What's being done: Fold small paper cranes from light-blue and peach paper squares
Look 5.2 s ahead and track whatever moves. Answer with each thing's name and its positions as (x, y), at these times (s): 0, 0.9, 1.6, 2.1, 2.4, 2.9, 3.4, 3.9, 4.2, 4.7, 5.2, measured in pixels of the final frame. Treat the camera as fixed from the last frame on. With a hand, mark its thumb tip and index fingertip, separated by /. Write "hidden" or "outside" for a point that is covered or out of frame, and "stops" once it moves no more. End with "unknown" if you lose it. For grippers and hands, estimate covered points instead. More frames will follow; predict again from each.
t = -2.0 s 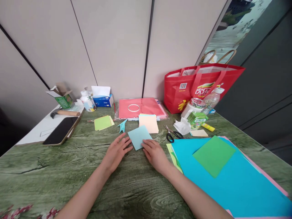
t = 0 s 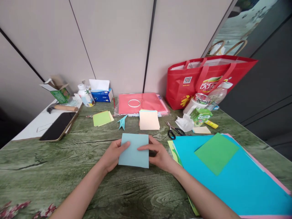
light-blue paper square: (134, 150) (139, 142) (141, 148) stops
right hand: (142, 156)/(137, 150) (144, 149)/(143, 145) (146, 146)/(145, 143) (147, 146)/(146, 142) (147, 145)/(146, 142) (148, 145)/(147, 142) (148, 145)/(147, 142) (148, 146)/(147, 143) (148, 146)/(147, 143) (148, 146)/(146, 143) (149, 144)/(148, 140)

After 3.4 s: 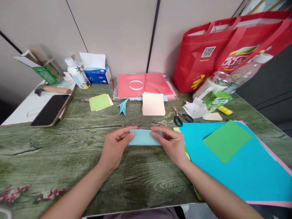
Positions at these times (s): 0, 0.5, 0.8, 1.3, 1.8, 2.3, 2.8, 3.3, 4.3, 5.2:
left hand: (137, 134)/(137, 129) (137, 134)/(137, 130) (136, 134)/(137, 130) (136, 133)/(136, 131) (135, 132)/(135, 129) (135, 131)/(136, 128) (134, 133)/(135, 130) (133, 132)/(134, 129) (133, 132)/(134, 128) (132, 136)/(135, 137)
right hand: (152, 134)/(151, 130) (152, 135)/(150, 131) (152, 135)/(150, 132) (152, 135)/(150, 132) (154, 133)/(152, 128) (156, 132)/(156, 128) (157, 133)/(158, 128) (157, 134)/(159, 128) (156, 130)/(157, 129) (151, 137)/(149, 137)

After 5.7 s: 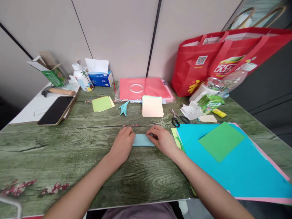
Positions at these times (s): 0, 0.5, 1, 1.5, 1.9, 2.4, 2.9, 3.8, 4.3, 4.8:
light-blue paper square: (142, 141) (142, 141) (141, 140) (143, 141) (142, 141) (140, 141) (144, 137) (143, 136) (141, 135) (142, 131)
left hand: (133, 137)/(135, 140) (138, 140)/(138, 141) (140, 143)/(140, 147) (143, 144)/(142, 144) (137, 144)/(135, 144) (129, 145)/(126, 139) (135, 142)/(133, 135) (139, 132)/(142, 132) (137, 131)/(140, 131) (137, 131)/(139, 129)
right hand: (149, 136)/(146, 137) (147, 138)/(143, 139) (143, 141)/(143, 140) (149, 145)/(150, 146) (152, 146)/(154, 146) (151, 144)/(152, 143) (148, 141)/(150, 139) (147, 142)/(149, 135) (149, 145)/(148, 132) (150, 139)/(149, 130)

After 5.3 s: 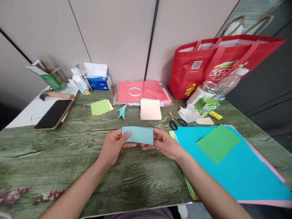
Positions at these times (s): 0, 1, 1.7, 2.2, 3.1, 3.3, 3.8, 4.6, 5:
light-blue paper square: (137, 135) (137, 132) (141, 149) (139, 140) (141, 141) (142, 145) (144, 138) (142, 136) (142, 142)
left hand: (133, 132)/(135, 131) (138, 139)/(133, 128) (133, 133)/(135, 128) (138, 139)/(140, 139) (139, 142)/(140, 141) (140, 145)/(142, 143) (137, 139)/(136, 133) (135, 137)/(133, 134) (139, 140)/(139, 149)
right hand: (149, 143)/(145, 133) (151, 138)/(151, 128) (148, 146)/(146, 140) (145, 142)/(145, 140) (151, 132)/(150, 132) (150, 134)/(147, 131) (153, 130)/(153, 131) (152, 132)/(152, 128) (153, 134)/(151, 127)

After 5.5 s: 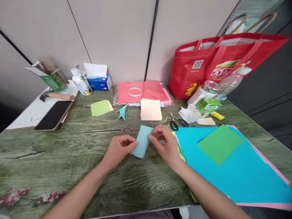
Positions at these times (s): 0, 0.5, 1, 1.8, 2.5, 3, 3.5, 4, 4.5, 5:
light-blue paper square: (142, 142) (146, 140) (143, 142) (143, 145) (142, 154) (143, 153) (143, 153) (143, 154) (144, 154) (143, 156)
left hand: (140, 143)/(138, 147) (141, 143)/(138, 145) (138, 141)/(141, 137) (135, 145)/(145, 141) (144, 149)/(145, 145) (143, 145)/(143, 144) (143, 145)/(142, 144) (143, 145)/(141, 144) (143, 143)/(143, 143) (141, 143)/(140, 146)
right hand: (150, 137)/(152, 134) (145, 143)/(143, 134) (147, 139)/(145, 136) (152, 131)/(148, 131) (143, 146)/(142, 133) (144, 144)/(145, 137) (145, 143)/(145, 140) stops

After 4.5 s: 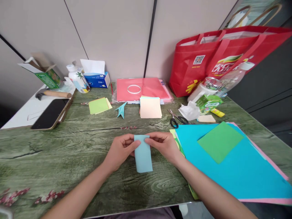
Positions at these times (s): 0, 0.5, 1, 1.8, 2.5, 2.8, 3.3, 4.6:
light-blue paper square: (143, 153) (143, 155) (146, 165) (138, 136) (139, 135) (139, 135) (141, 134) (138, 142)
left hand: (142, 142)/(142, 142) (141, 142)/(139, 145) (142, 148)/(141, 151) (126, 130)/(125, 129) (127, 131)/(124, 129) (126, 130)/(124, 129) (128, 132)/(127, 131) (128, 139)/(131, 136)
right hand: (145, 141)/(144, 138) (144, 142)/(144, 140) (142, 150)/(141, 139) (147, 138)/(147, 138) (151, 134)/(149, 134) (151, 132)/(151, 133) (152, 131)/(152, 133) (148, 138)/(145, 137)

